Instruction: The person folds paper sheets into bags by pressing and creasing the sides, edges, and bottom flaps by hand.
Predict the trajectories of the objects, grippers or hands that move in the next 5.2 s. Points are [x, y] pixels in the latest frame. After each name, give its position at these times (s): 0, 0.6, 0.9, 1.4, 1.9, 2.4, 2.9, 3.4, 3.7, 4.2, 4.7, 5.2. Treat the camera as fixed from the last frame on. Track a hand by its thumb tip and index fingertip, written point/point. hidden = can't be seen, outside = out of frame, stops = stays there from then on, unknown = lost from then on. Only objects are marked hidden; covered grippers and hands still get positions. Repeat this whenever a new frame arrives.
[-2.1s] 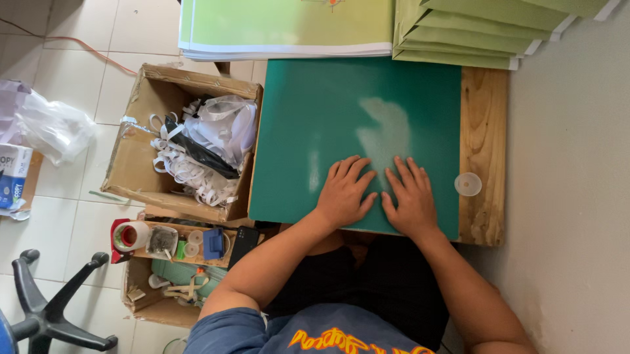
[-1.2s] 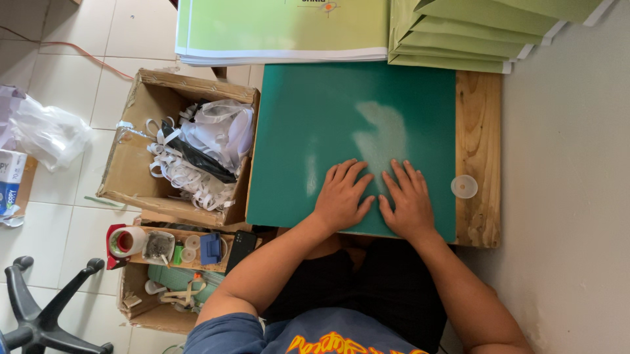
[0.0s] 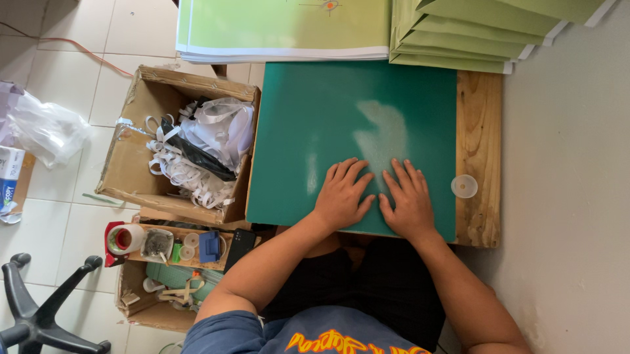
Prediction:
round translucent plastic spool: [464, 186] [464, 186] [464, 186] [464, 186] [464, 175] hidden hidden hidden [452, 183] [449, 169] stops
light green paper bag: [287, 20] [287, 20] [287, 20] [287, 20] [287, 20] [287, 20] [267, 54] [295, 101] [341, 199] [323, 232] [321, 219] [354, 220]
left hand: [372, 196]/[371, 174] [372, 197]/[371, 174] [372, 197]/[371, 175] [372, 197]/[371, 175] [370, 194]/[368, 173] [369, 188]/[368, 162] [333, 113]/[327, 78] [315, 164]/[314, 163] [319, 260]/[317, 255] [369, 193]/[348, 190] [340, 151]/[334, 115] [352, 153]/[352, 126]
right hand: [382, 196]/[385, 173] [382, 197]/[385, 173] [382, 196]/[386, 173] [383, 197]/[385, 174] [450, 180]/[453, 162] [456, 239]/[447, 218] [457, 262]/[451, 242] [465, 240]/[467, 226] [440, 187]/[464, 168] [366, 203]/[371, 162] [355, 281]/[355, 256] [367, 155]/[368, 142]

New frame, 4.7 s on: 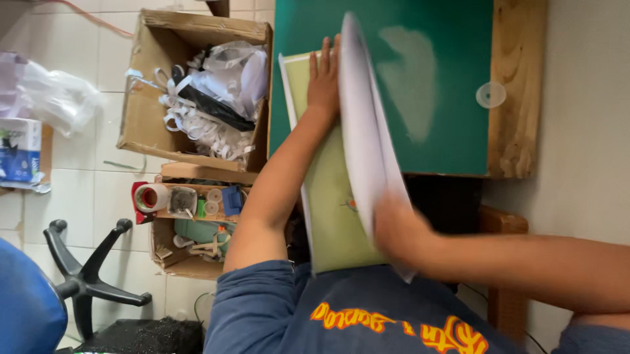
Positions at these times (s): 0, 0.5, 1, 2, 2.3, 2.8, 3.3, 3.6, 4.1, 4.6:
round translucent plastic spool: [490, 94] [490, 94] [490, 94] [490, 94] [477, 94] [414, 89] [431, 105] [394, 50] [387, 66] [341, 107]
light green paper bag: [345, 162] [380, 161] [381, 142] [385, 137] [375, 150] [381, 153] [371, 151] [375, 150] [371, 152] [376, 140]
left hand: [359, 84]/[348, 41] [373, 84]/[371, 52] [382, 91]/[392, 59] [390, 95]/[393, 58] [385, 109]/[383, 59] [390, 112]/[389, 43] [384, 111]/[383, 43] [388, 108]/[380, 37] [385, 110]/[377, 40] [356, 129]/[320, 80]
right hand: [383, 222]/[382, 198] [390, 85]/[391, 70] [394, 143]/[395, 116] [413, 96]/[398, 83] [471, 103]/[470, 79] [415, 100]/[405, 95] [428, 116]/[419, 109] [393, 67]/[384, 61] [384, 83]/[376, 75] [346, 114]/[341, 104]

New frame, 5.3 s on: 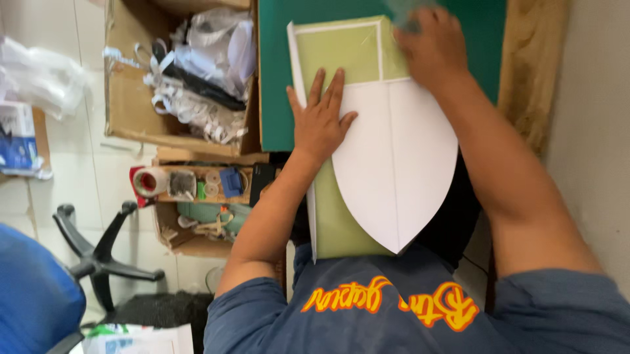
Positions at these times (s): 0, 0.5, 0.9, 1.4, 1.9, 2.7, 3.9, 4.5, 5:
round translucent plastic spool: [407, 23] [487, 96] [495, 97] [505, 99] [505, 99] [505, 99] [497, 103] [398, 32] [414, 62]
light green paper bag: [376, 138] [373, 142] [418, 133] [404, 132] [405, 148] [402, 123] [397, 127] [399, 130] [395, 133]
left hand: [356, 117]/[340, 72] [354, 114]/[339, 73] [314, 87]/[320, 70] [371, 213]/[372, 198] [378, 259]/[379, 244] [363, 83]/[383, 26] [373, 77]/[378, 27] [377, 84]/[382, 4] [373, 86]/[374, 7]
right hand: [407, 45]/[401, 41] [487, 109]/[494, 93] [419, 148]/[429, 145] [360, 66]/[373, 58] [369, 57]/[365, 49] [406, 92]/[395, 84] [496, 104]/[500, 71] [391, 42]/[387, 35] [409, 73]/[397, 61]

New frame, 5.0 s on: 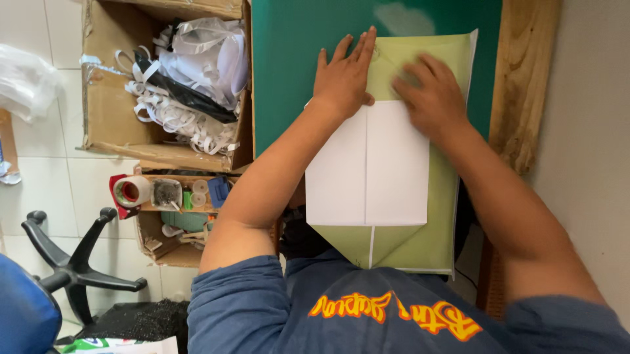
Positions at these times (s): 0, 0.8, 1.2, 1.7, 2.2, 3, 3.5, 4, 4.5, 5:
round translucent plastic spool: [411, 81] [313, 97] [412, 80] [455, 131] [382, 10] [438, 39] [509, 69] [514, 57] [518, 45] [518, 45]
light green paper bag: [391, 152] [391, 155] [384, 152] [383, 113] [380, 91] [375, 94] [369, 103] [361, 100] [359, 80] [381, 53]
left hand: [369, 104]/[373, 28] [335, 141]/[283, 85] [322, 134]/[304, 89] [363, 120]/[318, 75] [360, 114]/[304, 80] [353, 115]/[299, 80] [349, 115]/[295, 80] [340, 114]/[281, 90] [340, 100]/[277, 82] [310, 129]/[308, 121]
right hand: [406, 94]/[395, 82] [309, 106]/[307, 94] [400, 96]/[395, 90] [450, 151]/[444, 138] [377, 35]/[370, 15] [428, 52]/[425, 50] [517, 81]/[514, 71] [510, 37]/[515, 26] [400, 182]/[406, 145] [453, 115]/[459, 119]

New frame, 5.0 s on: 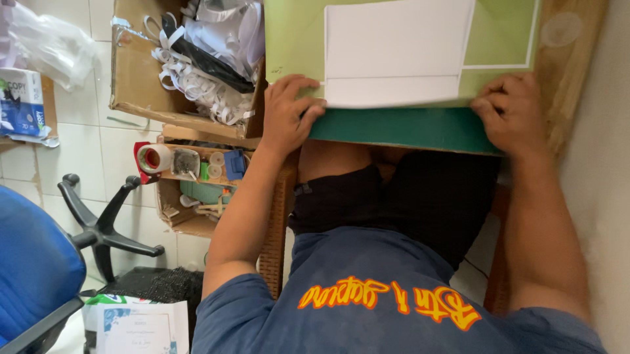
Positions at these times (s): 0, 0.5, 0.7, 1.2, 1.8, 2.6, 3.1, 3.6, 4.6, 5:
light green paper bag: [399, 34] [400, 22] [401, 25] [401, 23] [399, 33] [395, 45] [393, 98] [386, 103] [396, 95] [395, 93]
left hand: [322, 111]/[320, 103] [378, 114]/[361, 69] [381, 114]/[362, 68] [382, 109]/[361, 65] [389, 85]/[324, 45] [305, 99]/[282, 43] [373, 186]/[358, 177] [312, 81]/[277, 37] [371, 112]/[353, 66] [384, 112]/[363, 64]
right hand: [473, 102]/[478, 107] [410, 106]/[422, 68] [406, 108]/[418, 72] [405, 105]/[419, 71] [396, 94]/[454, 52] [494, 93]/[527, 58] [400, 193]/[403, 181] [485, 118]/[471, 105] [399, 109]/[412, 72] [392, 112]/[410, 70]

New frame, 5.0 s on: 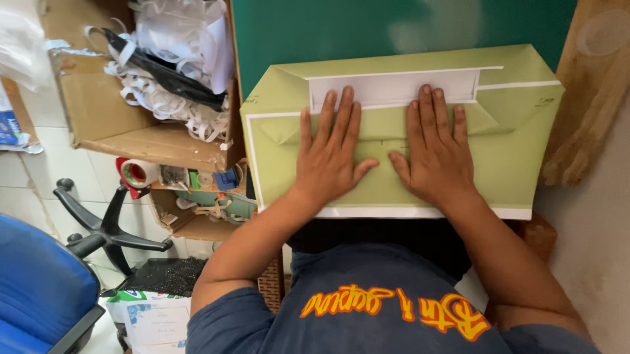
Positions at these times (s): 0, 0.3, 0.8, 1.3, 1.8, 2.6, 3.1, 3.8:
round translucent plastic spool: [602, 32] [602, 32] [602, 32] [602, 32] [602, 32] [602, 32] [520, 99] [419, 180]
light green paper bag: [396, 136] [393, 131] [394, 131] [394, 129] [394, 150] [388, 164] [396, 172] [437, 131]
left hand: [381, 163]/[355, 104] [389, 167]/[370, 110] [390, 163]/[367, 108] [390, 160]/[368, 106] [393, 152]/[325, 106] [290, 156]/[231, 109] [349, 158]/[387, 84] [383, 100]/[338, 41]
right hand: [392, 153]/[416, 102] [393, 152]/[415, 105] [393, 152]/[409, 108] [393, 148]/[410, 105] [397, 155]/[469, 105] [518, 155]/[565, 117] [602, 89]/[618, 75] [412, 216]/[404, 203]

